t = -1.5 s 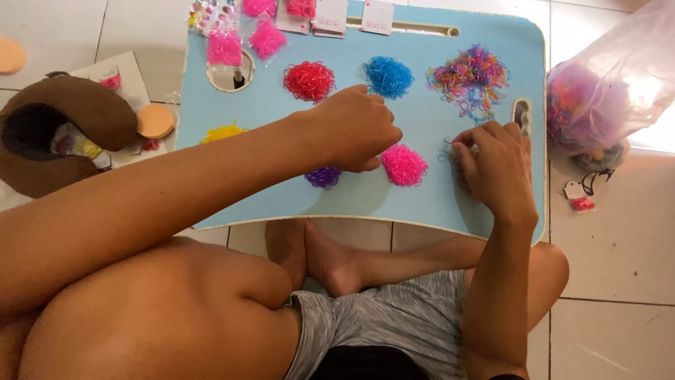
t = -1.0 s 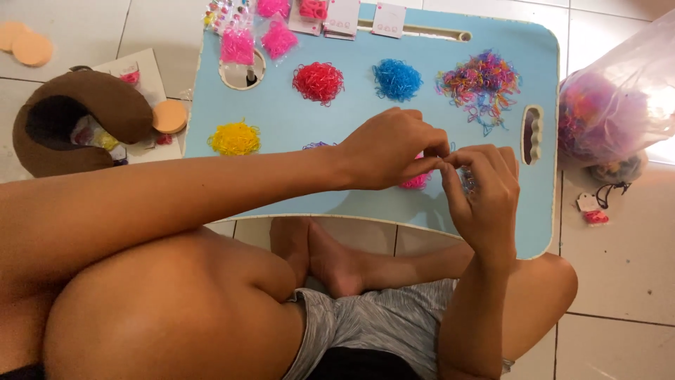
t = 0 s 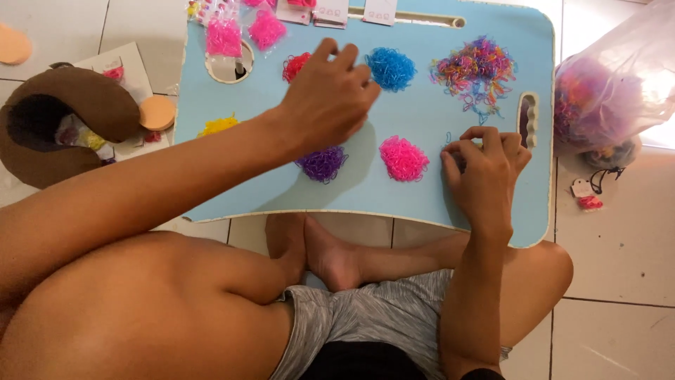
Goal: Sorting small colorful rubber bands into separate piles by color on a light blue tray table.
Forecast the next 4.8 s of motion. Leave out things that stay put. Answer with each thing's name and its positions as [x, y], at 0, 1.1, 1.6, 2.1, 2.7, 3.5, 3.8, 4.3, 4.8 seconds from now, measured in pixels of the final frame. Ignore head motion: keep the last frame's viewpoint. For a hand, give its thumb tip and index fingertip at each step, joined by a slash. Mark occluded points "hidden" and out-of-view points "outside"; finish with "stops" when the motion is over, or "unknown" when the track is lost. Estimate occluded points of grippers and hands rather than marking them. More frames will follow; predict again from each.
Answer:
left hand: [358, 98]/[354, 90] [389, 68]/[392, 62] [382, 206]/[430, 184] [374, 212]/[423, 175] [369, 211]/[412, 147] [390, 144]/[389, 94] [389, 128]/[381, 96] [380, 141]/[380, 101] [378, 147]/[378, 108]
right hand: [444, 154]/[449, 152] [472, 138]/[468, 139] [494, 145]/[487, 142] [471, 104]/[470, 94] [470, 104]/[468, 103] [368, 159]/[392, 129] [371, 147]/[377, 140] [372, 150]/[374, 148] [415, 140]/[415, 132]

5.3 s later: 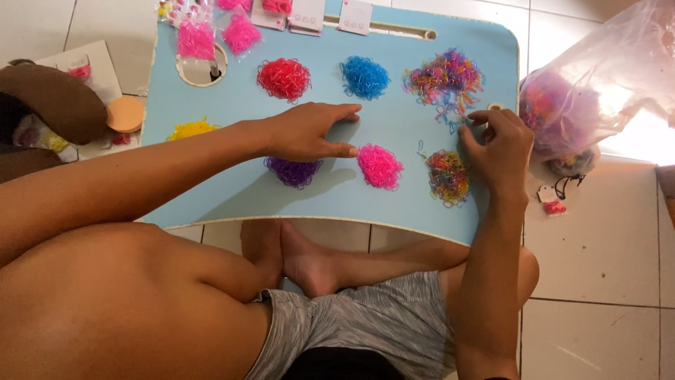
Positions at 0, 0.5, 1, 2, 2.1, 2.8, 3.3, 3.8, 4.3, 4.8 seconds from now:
left hand: [357, 150]/[358, 109] [355, 150]/[358, 109] [387, 139]/[392, 134] [308, 139]/[304, 128] [310, 145]/[306, 133] [311, 148]/[316, 133] [309, 150]/[316, 133] [311, 149]/[317, 132] [310, 149]/[318, 131] [319, 144]/[327, 126]
right hand: [466, 125]/[470, 115] [474, 119]/[471, 119] [403, 130]/[401, 132] [466, 127]/[464, 113] [466, 130]/[463, 117] [427, 147]/[427, 142] [438, 135]/[430, 135] [430, 144]/[430, 144] [433, 145]/[435, 140] [425, 137]/[425, 138]

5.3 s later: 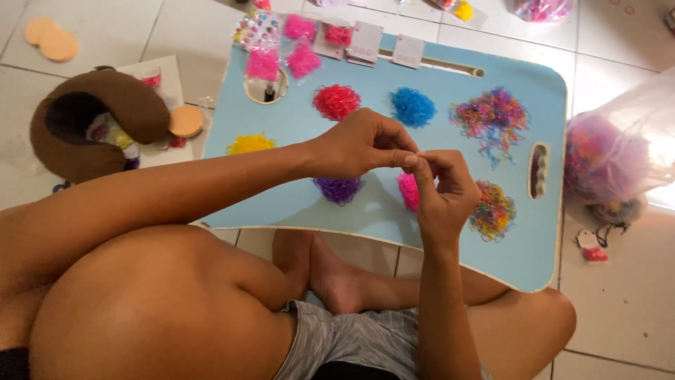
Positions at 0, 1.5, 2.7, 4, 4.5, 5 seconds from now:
blue rubber band: [458, 168] [458, 168] hidden [450, 170] [415, 110] hidden
left hand: [414, 162]/[416, 158] [320, 157]/[317, 153] [438, 169]/[430, 180] [362, 144]/[363, 137] [363, 216]/[374, 180] [341, 200]/[354, 189]
right hand: [413, 157]/[416, 157] [481, 178]/[481, 176] [441, 164]/[442, 164] [450, 174]/[453, 171] [423, 109]/[421, 108] [491, 186]/[484, 177]

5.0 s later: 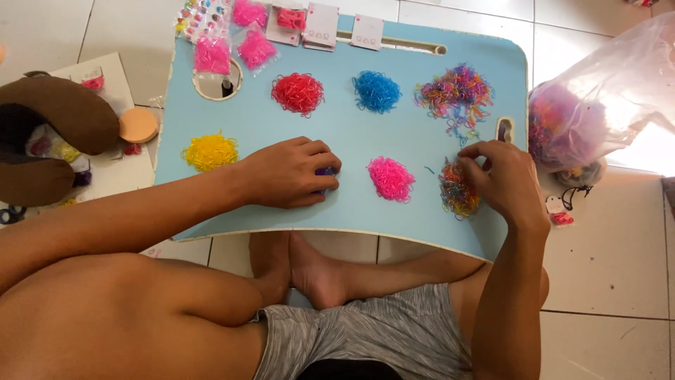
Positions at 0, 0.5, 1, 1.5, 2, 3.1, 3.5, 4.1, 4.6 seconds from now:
left hand: [319, 196]/[332, 183] [322, 209]/[326, 186] [325, 208]/[327, 185] [327, 205]/[325, 184] [299, 229]/[326, 189] [312, 195]/[332, 177] [316, 200]/[326, 180] [324, 206]/[322, 181] [311, 224]/[328, 162]
right hand: [469, 165]/[462, 156] [457, 166]/[454, 160] [495, 123]/[492, 116] [464, 122]/[461, 114] [446, 115]/[448, 114] [452, 119]/[451, 115] [446, 114]/[449, 115] [399, 157]/[396, 154] [349, 182]/[367, 149]

